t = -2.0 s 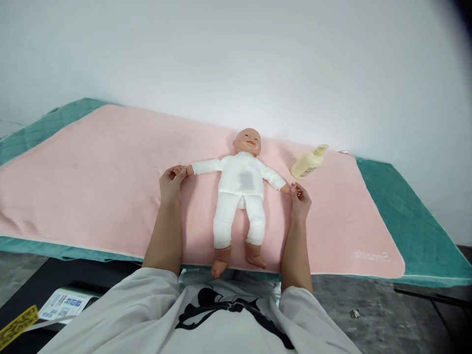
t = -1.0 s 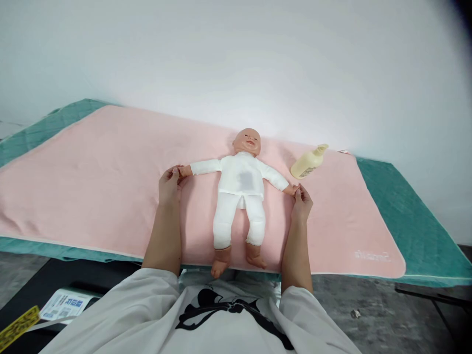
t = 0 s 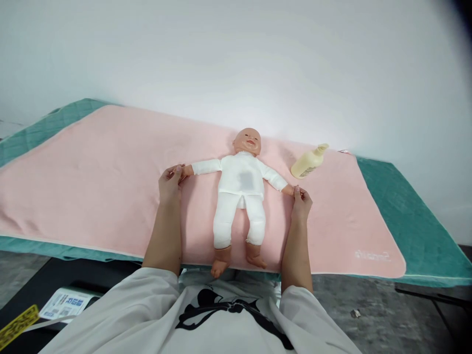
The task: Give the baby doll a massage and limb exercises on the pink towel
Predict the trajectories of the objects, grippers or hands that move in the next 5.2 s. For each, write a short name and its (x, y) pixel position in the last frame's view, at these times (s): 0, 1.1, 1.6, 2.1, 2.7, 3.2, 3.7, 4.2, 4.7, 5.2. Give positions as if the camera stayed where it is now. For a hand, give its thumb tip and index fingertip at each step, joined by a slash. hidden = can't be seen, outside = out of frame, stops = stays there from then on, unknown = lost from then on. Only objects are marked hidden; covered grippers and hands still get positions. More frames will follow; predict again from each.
left hand: (181, 166)/(181, 169) (180, 168)/(177, 165) (185, 168)/(179, 168) (197, 162)/(184, 152) (238, 192)/(241, 182) (243, 193)/(248, 187) (231, 183)/(230, 172) (185, 162)/(180, 158) (181, 168)/(180, 165) (185, 163)/(184, 159)
right hand: (298, 187)/(294, 188) (295, 187)/(302, 184) (290, 191)/(296, 192) (291, 183)/(306, 176) (259, 194)/(256, 185) (253, 197)/(247, 189) (269, 189)/(270, 179) (301, 184)/(308, 182) (302, 185)/(303, 186) (300, 186)/(303, 181)

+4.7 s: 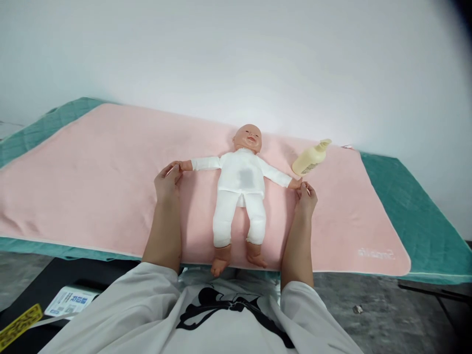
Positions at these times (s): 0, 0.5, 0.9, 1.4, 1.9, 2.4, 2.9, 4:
left hand: (179, 167)/(178, 163) (182, 161)/(181, 157) (228, 182)/(228, 176) (241, 190)/(246, 187) (233, 185)/(235, 182) (189, 162)/(185, 159) (176, 164)/(173, 164) (183, 164)/(175, 158)
right hand: (303, 182)/(304, 183) (301, 183)/(304, 178) (263, 194)/(265, 188) (252, 197)/(248, 191) (260, 193)/(260, 187) (297, 180)/(301, 176) (304, 181)/(303, 181) (301, 182)/(304, 177)

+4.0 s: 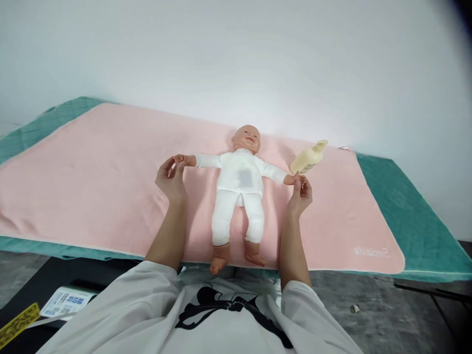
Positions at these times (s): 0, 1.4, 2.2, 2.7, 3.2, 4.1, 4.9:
left hand: (183, 163)/(175, 158) (235, 194)/(242, 185) (176, 164)/(173, 161) (179, 167)/(177, 166) (184, 162)/(179, 157) (239, 190)/(240, 186) (233, 185)/(234, 178)
right hand: (299, 182)/(302, 177) (255, 194)/(251, 187) (302, 183)/(305, 180) (297, 186)/(300, 182) (298, 181)/(304, 176) (255, 197)/(251, 192) (264, 191)/(265, 186)

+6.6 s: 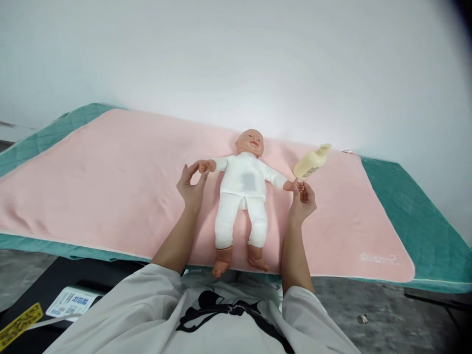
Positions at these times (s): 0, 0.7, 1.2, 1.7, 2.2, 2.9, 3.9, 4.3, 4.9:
left hand: (208, 171)/(201, 162) (236, 191)/(237, 184) (228, 186)/(225, 176) (184, 163)/(180, 158) (181, 170)/(181, 168) (181, 165)/(182, 162) (233, 193)/(235, 184) (234, 192)/(238, 184) (191, 165)/(187, 159)
right hand: (297, 186)/(304, 182) (260, 198)/(259, 191) (269, 195)/(272, 187) (301, 186)/(307, 181) (301, 187)/(304, 185) (298, 188)/(313, 181) (260, 198)/(255, 193) (259, 198)/(254, 193) (300, 188)/(309, 182)

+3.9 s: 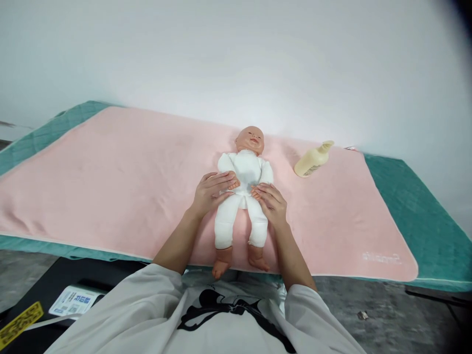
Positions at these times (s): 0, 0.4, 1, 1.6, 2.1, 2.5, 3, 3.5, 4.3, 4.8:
left hand: (233, 192)/(234, 183) (233, 192)/(237, 184) (188, 164)/(185, 159) (180, 169)/(182, 168) (181, 169)/(183, 167) (203, 171)/(196, 160) (234, 192)/(237, 185) (236, 196)/(239, 185) (183, 163)/(185, 159) (180, 169)/(182, 167)
right hand: (260, 198)/(255, 192) (259, 197)/(253, 192) (301, 187)/(310, 181) (301, 188)/(306, 185) (302, 187)/(307, 184) (292, 189)/(301, 181) (259, 198)/(256, 191) (258, 198)/(253, 191) (306, 188)/(311, 181) (301, 188)/(301, 186)

